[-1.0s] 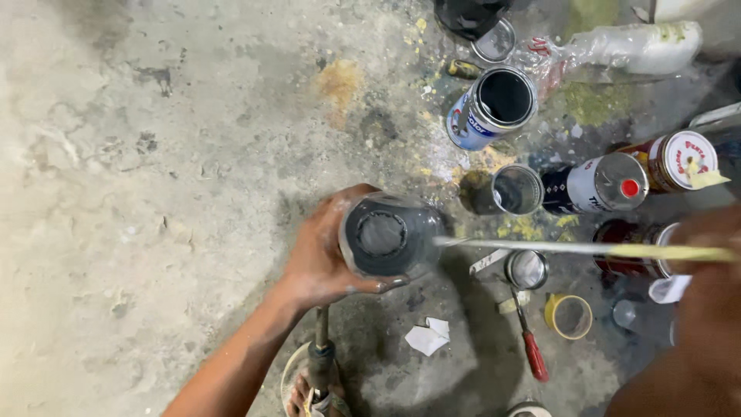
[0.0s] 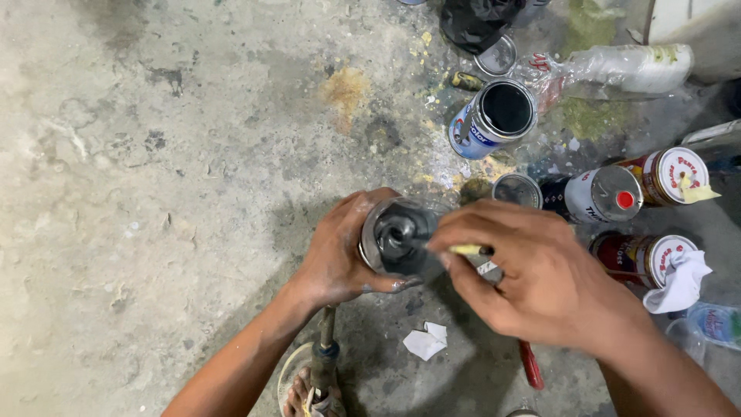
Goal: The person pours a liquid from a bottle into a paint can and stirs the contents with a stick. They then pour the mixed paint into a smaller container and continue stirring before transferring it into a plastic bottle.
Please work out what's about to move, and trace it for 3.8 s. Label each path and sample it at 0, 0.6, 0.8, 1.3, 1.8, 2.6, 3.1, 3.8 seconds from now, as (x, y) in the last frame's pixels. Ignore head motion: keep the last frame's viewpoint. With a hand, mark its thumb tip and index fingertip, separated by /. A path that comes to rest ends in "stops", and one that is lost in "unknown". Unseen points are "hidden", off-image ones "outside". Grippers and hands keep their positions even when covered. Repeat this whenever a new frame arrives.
right hand: (443, 257)/(433, 252) (446, 254)/(433, 252) (445, 255)/(432, 254) (452, 246)/(439, 245) (458, 244)/(447, 237) (448, 257)/(434, 258) (455, 246)/(444, 236) (452, 245)/(439, 235)

